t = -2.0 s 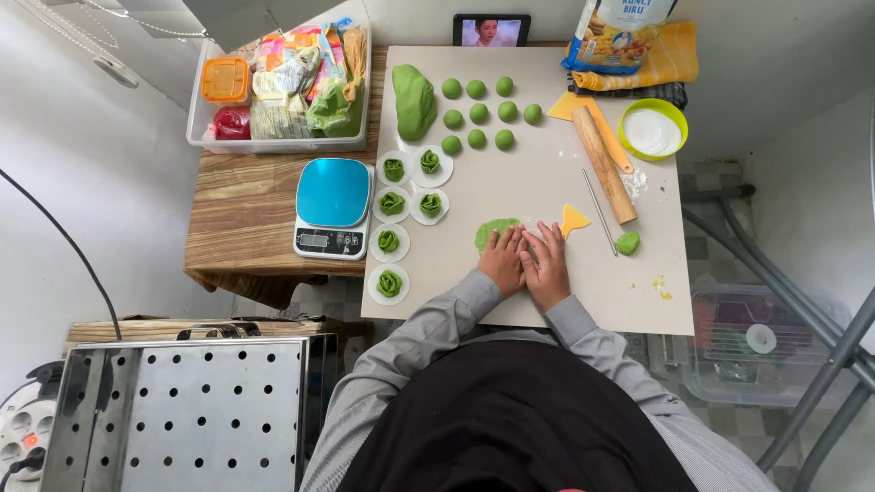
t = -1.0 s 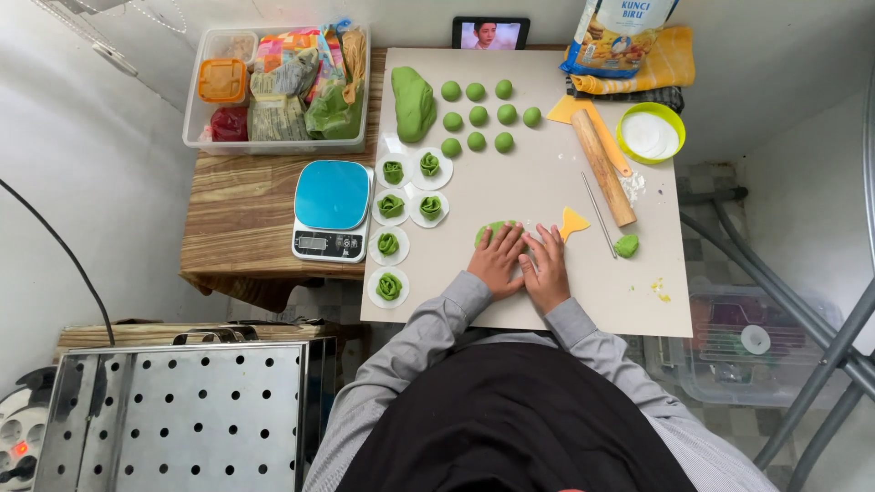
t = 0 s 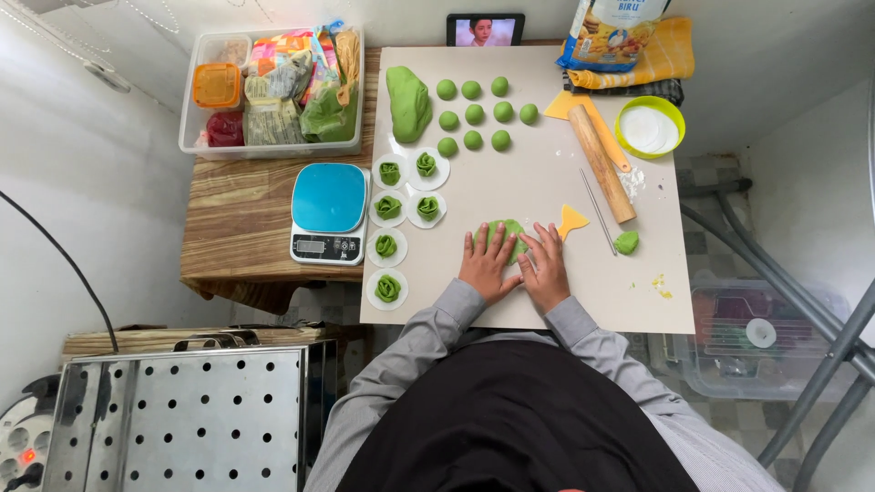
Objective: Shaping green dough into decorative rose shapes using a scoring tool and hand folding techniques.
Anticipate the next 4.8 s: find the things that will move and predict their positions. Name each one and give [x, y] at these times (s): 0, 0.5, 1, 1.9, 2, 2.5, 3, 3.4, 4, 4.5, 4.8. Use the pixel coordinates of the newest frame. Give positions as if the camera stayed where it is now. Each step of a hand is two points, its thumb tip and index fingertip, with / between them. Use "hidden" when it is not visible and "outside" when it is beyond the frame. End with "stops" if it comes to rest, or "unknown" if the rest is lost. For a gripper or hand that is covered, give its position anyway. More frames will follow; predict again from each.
small yellow plastic scraper: [570, 223] [570, 223] [570, 223] [570, 223] [570, 223] [551, 241] [544, 257] [556, 233] [525, 236] [518, 236] [515, 237]
left hand: [525, 280]/[513, 236] [521, 285]/[510, 242] [508, 283]/[471, 244] [487, 298]/[469, 251] [487, 300]/[470, 250] [495, 295]/[471, 253] [472, 264]/[467, 245] [471, 266]/[462, 242] stops
right hand: [520, 256]/[521, 236] [518, 256]/[521, 236] [518, 256]/[520, 237] [525, 252]/[524, 235] [540, 250]/[531, 238] [557, 251]/[541, 244] [553, 259]/[549, 247] [555, 233]/[557, 231] [523, 239]/[532, 225] [515, 241]/[521, 228] [511, 243]/[516, 234]

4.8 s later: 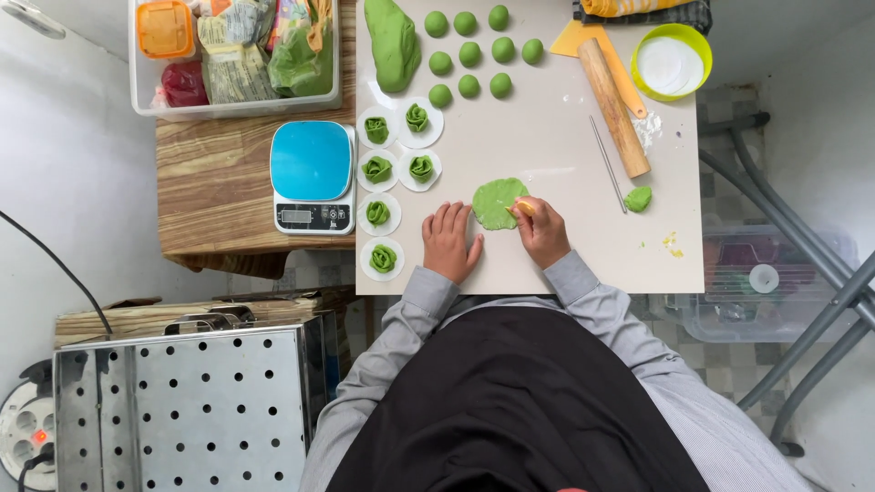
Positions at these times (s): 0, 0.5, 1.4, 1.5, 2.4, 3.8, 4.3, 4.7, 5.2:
small yellow plastic scraper: [521, 208] [528, 214] [560, 230] [560, 229] [555, 233] [553, 186] [538, 186] [526, 194] [526, 195]
right hand: [516, 210]/[521, 201] [521, 216]/[525, 213] [552, 234]/[559, 230] [551, 233]/[559, 229] [542, 236]/[548, 232] [539, 192]/[540, 188] [527, 191]/[529, 190] [519, 195]/[522, 197] [517, 197]/[519, 200]

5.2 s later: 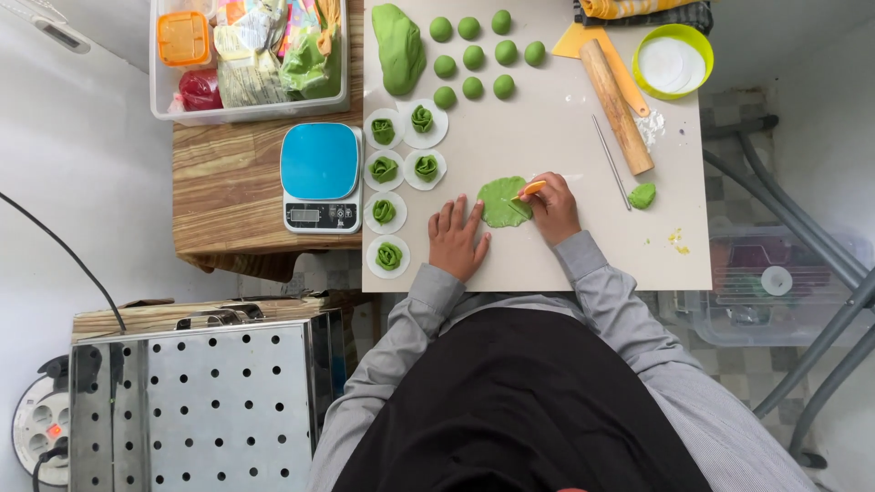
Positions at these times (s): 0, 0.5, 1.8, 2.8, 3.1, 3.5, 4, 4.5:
small yellow plastic scraper: [529, 190] [529, 191] [524, 175] [520, 176] [522, 177] [525, 162] [522, 154] [518, 161]
right hand: [520, 193]/[522, 196] [524, 193]/[528, 197] [510, 182]/[519, 175] [505, 184]/[514, 173] [506, 187]/[516, 176] [508, 173]/[517, 160] [509, 168]/[511, 148] [504, 171]/[503, 154]

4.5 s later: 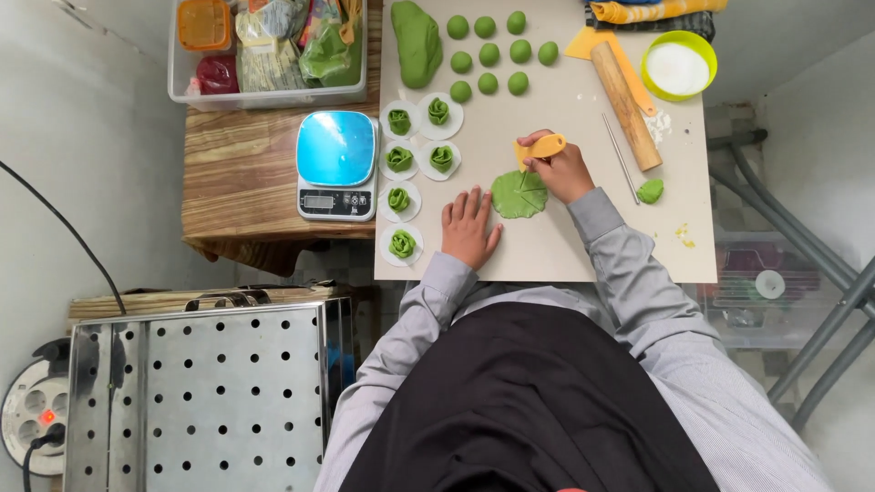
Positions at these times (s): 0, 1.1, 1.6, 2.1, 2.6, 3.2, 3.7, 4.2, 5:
small yellow plastic scraper: [537, 149] [521, 171] [518, 168] [508, 148] [557, 203] [536, 212] [531, 207] [525, 210] [521, 181]
right hand: [523, 159]/[523, 142] [510, 180]/[506, 166] [511, 175]/[505, 168] [497, 160]/[497, 149] [534, 207]/[556, 194] [521, 215]/[538, 204] [515, 212]/[530, 201] [513, 218]/[524, 206] [511, 188]/[508, 181]

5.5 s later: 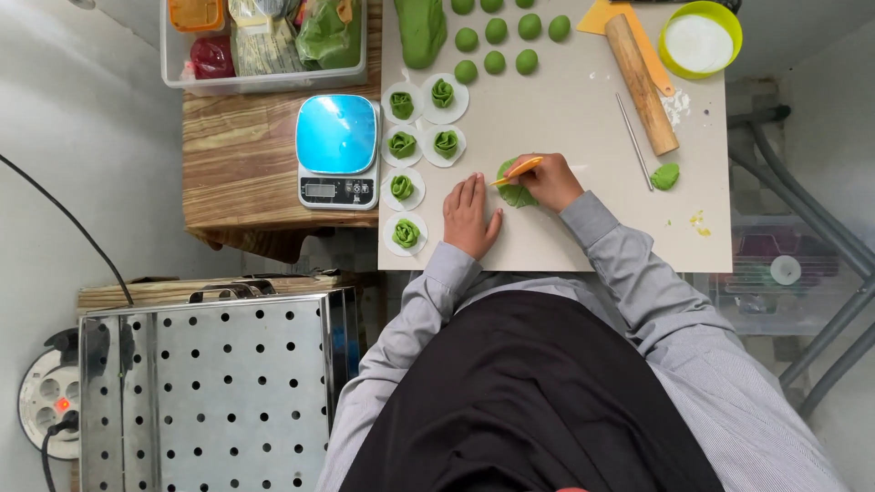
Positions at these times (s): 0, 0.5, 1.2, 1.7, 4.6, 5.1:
small yellow plastic scraper: [518, 171] [493, 180] [582, 150] stops
right hand: [512, 179]/[508, 176] [497, 178]/[495, 182] [595, 160]/[613, 135] [627, 152]/[632, 164] unknown

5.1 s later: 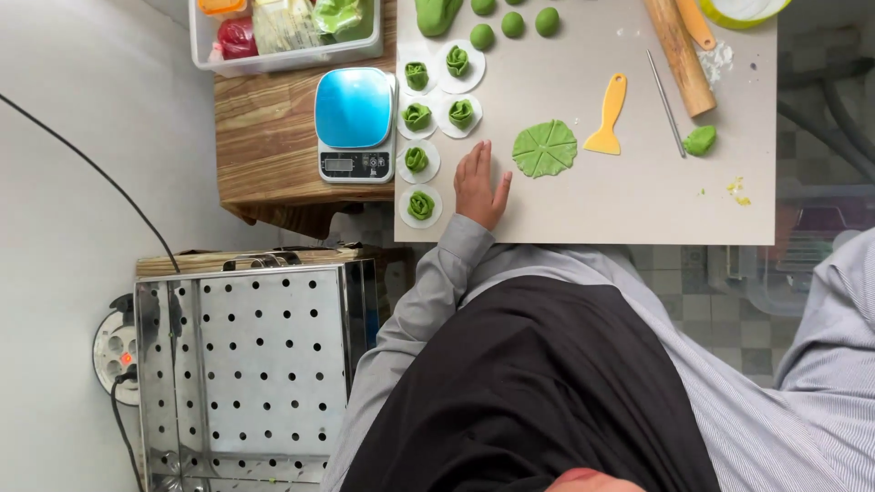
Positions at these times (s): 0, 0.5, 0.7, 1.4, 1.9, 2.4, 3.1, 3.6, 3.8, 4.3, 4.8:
left hand: [509, 174]/[488, 143] [514, 178]/[499, 150] [517, 183]/[502, 156] [521, 160]/[510, 130] [547, 141]/[541, 126] [546, 132]/[541, 127] [541, 137]/[541, 134] [536, 138]/[542, 119] [534, 142]/[540, 118] [534, 142]/[540, 121] [531, 141]/[539, 126]

